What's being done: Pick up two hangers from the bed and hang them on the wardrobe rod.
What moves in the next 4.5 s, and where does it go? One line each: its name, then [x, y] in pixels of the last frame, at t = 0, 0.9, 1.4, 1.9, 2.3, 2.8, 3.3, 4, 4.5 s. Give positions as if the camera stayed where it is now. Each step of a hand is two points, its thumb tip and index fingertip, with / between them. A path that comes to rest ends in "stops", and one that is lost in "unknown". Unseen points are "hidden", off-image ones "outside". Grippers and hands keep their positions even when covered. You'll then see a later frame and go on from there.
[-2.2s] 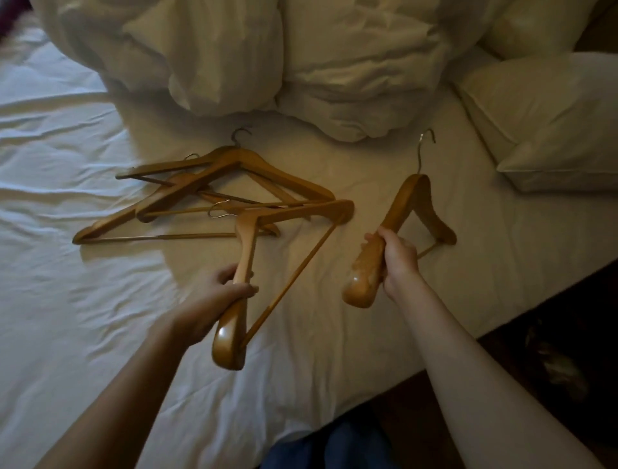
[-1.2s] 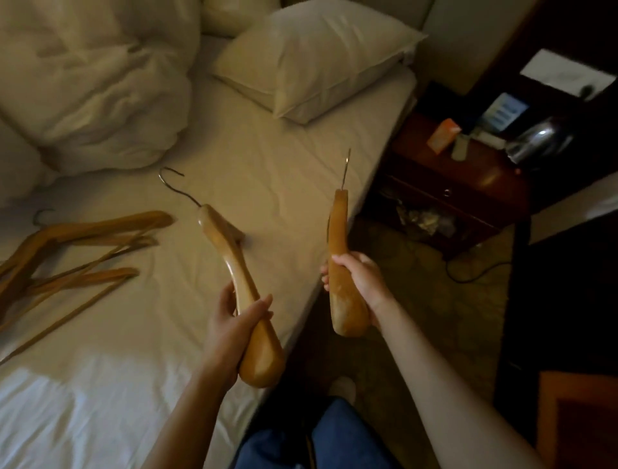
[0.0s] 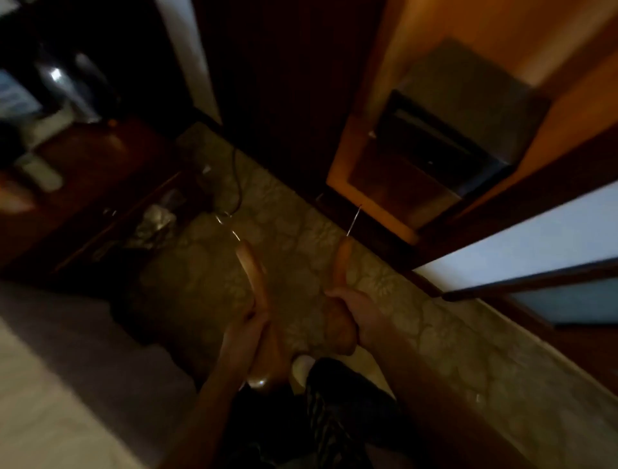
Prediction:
wide wooden hanger: [257, 282] [411, 77] outside outside hidden hidden hidden hidden hidden
worn wide wooden hanger: [340, 273] [475, 95] outside outside hidden hidden hidden hidden hidden
left hand: [269, 309]/[272, 307] [404, 105]/[401, 94] outside outside unknown
right hand: [320, 293]/[318, 296] [448, 114]/[447, 110] outside outside unknown

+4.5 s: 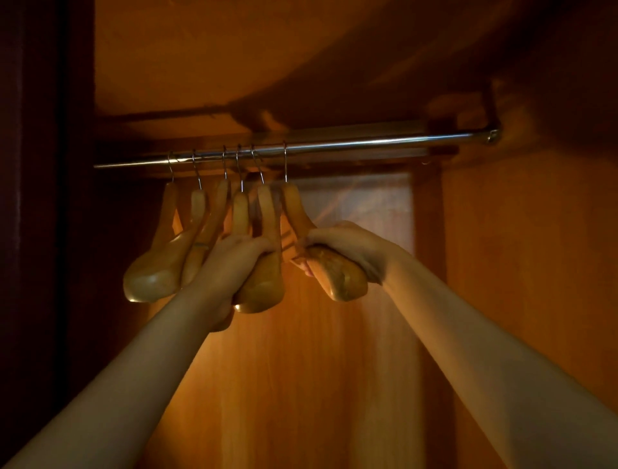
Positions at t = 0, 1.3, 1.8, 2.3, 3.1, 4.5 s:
left hand: [280, 238]/[284, 243] outside unknown

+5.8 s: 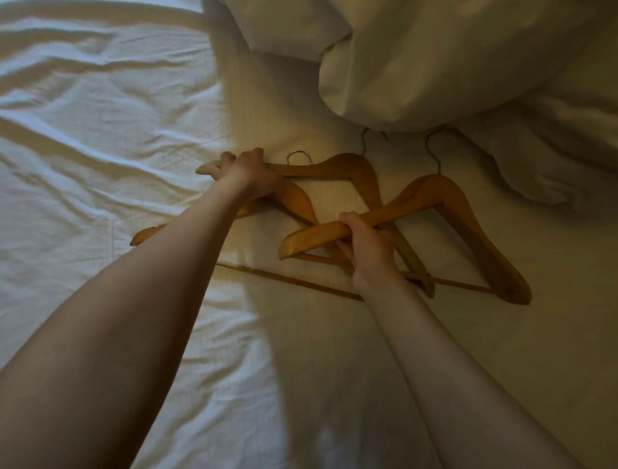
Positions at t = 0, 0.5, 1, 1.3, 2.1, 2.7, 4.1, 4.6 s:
wide wooden hanger: [420, 196] [429, 201] [442, 251] [474, 318] outside outside outside hidden
thin dark wooden hanger: [346, 168] [354, 174] [330, 224] [329, 320] outside outside outside hidden
left hand: [283, 177]/[260, 158] [284, 197]/[268, 204] [285, 333]/[279, 326] [293, 455]/[300, 449] outside outside outside unknown
right hand: [336, 216]/[342, 220] [341, 228]/[344, 231] [374, 320]/[378, 307] [435, 441]/[418, 409] outside outside outside unknown

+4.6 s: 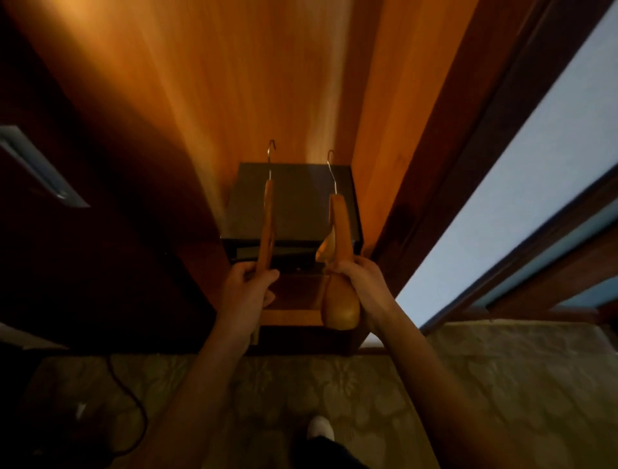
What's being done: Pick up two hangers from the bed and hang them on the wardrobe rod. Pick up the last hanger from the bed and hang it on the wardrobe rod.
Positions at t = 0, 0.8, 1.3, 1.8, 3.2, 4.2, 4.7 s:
wide wooden hanger: [342, 242] [366, 8] outside hidden outside hidden hidden
thin dark wooden hanger: [267, 227] outside outside hidden outside hidden hidden
left hand: [273, 264]/[267, 261] [316, 24]/[309, 28] outside unknown
right hand: [329, 266]/[325, 262] [347, 35]/[337, 40] outside outside outside [322, 154]/[323, 160] [344, 345]/[346, 356]

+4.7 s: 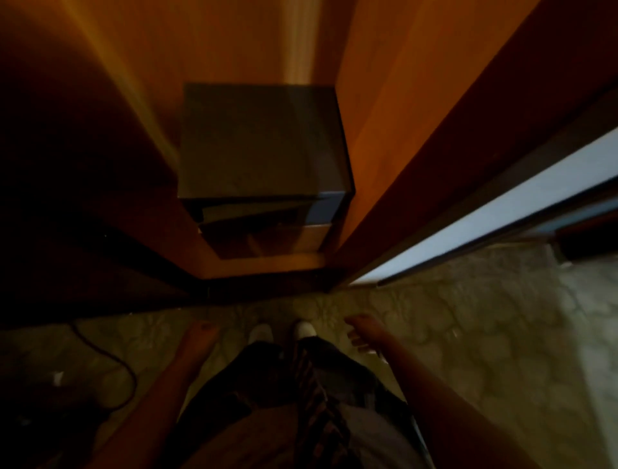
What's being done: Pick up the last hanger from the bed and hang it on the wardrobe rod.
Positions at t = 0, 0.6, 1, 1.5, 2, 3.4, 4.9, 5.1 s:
right hand: [347, 320]/[347, 326] outside outside outside outside outside unknown

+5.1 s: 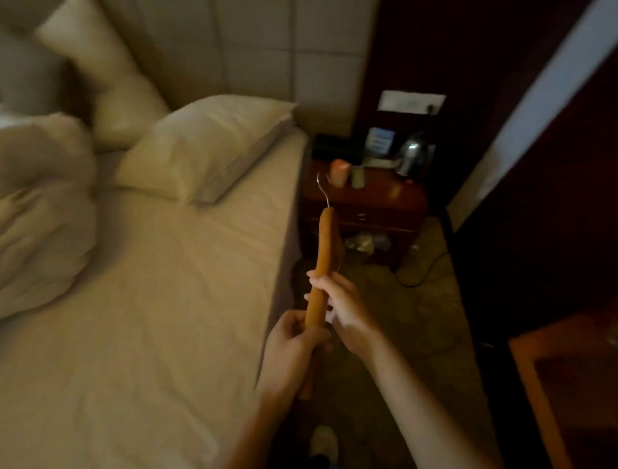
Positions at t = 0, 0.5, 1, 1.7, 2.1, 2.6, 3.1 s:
thin wooden hanger: [324, 256] outside outside hidden hidden hidden hidden
left hand: [329, 331]/[324, 322] outside outside unknown
right hand: [311, 279]/[308, 270] outside outside unknown

